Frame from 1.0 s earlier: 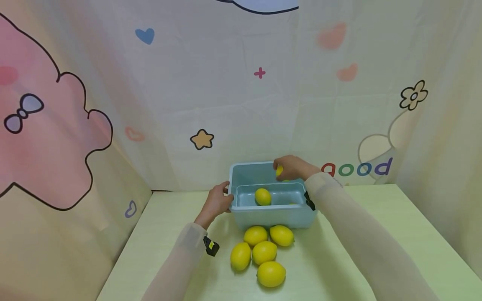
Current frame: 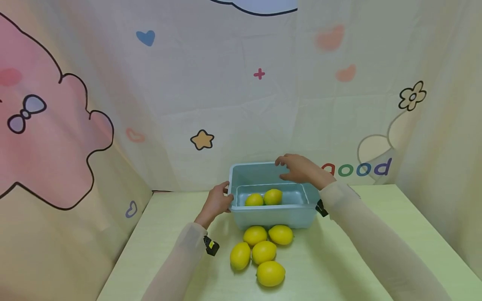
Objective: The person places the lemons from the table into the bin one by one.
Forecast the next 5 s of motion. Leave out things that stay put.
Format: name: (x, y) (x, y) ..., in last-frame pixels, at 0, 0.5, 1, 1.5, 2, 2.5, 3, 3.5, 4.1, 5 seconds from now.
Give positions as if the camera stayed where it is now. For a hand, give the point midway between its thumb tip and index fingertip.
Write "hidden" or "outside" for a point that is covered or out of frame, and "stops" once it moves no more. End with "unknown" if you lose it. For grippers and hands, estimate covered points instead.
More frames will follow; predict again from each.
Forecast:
yellow lemon: (281, 235) (281, 235) (281, 235) (281, 235) (281, 235) (281, 235) (279, 238) (284, 243) (288, 245) (286, 236)
right hand: (278, 171) (279, 176) (278, 191) (275, 213) (274, 228) (273, 231) (271, 233) (278, 238) (283, 242) (277, 232)

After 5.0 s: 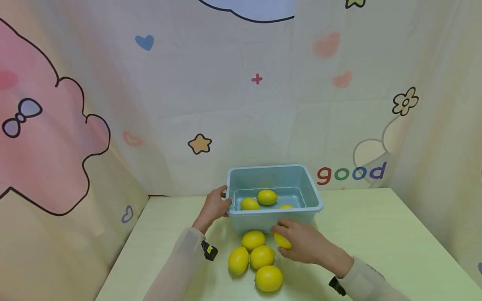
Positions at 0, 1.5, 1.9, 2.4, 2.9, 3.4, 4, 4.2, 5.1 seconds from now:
yellow lemon: (284, 240) (292, 200) (292, 187) (287, 173) (283, 164) (279, 161) (276, 163) (277, 168) (282, 179)
right hand: (275, 236) (282, 199) (282, 186) (279, 174) (276, 165) (273, 164) (270, 168) (269, 170) (272, 180)

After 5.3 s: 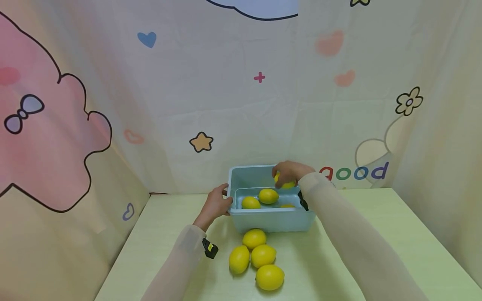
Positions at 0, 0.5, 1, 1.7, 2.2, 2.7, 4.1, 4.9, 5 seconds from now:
yellow lemon: (284, 180) (290, 197) stops
right hand: (275, 181) (276, 182) (274, 178) (279, 179) (292, 178) (304, 179) (312, 184) stops

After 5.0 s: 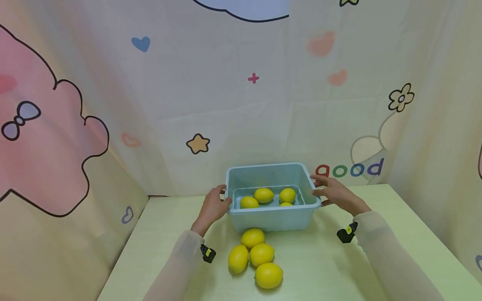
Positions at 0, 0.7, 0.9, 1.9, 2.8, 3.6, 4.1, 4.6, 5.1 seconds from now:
yellow lemon: (269, 276) (269, 276) (269, 276) (269, 276) (269, 276) (273, 285) (273, 286) (274, 289) (272, 271)
left hand: (232, 188) (235, 189) (239, 194) (275, 245) (280, 273) (283, 284) (284, 285) (286, 288) (279, 266)

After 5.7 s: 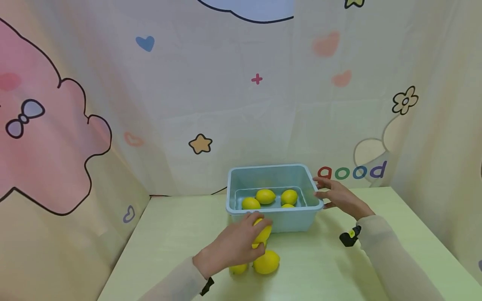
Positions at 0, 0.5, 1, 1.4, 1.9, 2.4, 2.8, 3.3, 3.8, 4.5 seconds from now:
yellow lemon: (261, 232) (248, 201) (244, 189) (245, 182) (246, 175) (246, 171) (247, 171) (250, 175) (250, 198) (250, 198)
left hand: (268, 229) (257, 199) (252, 186) (252, 181) (253, 175) (252, 171) (253, 171) stops

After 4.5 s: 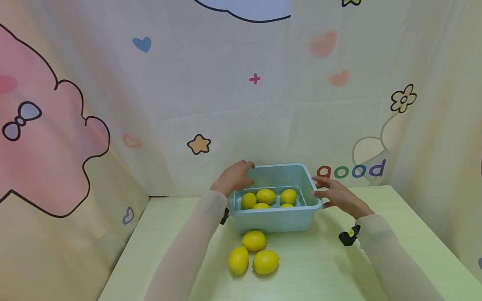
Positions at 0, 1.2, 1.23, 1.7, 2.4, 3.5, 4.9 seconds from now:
left hand: (256, 173) (251, 188) (250, 188) (248, 204) (250, 239) (250, 257) (244, 262)

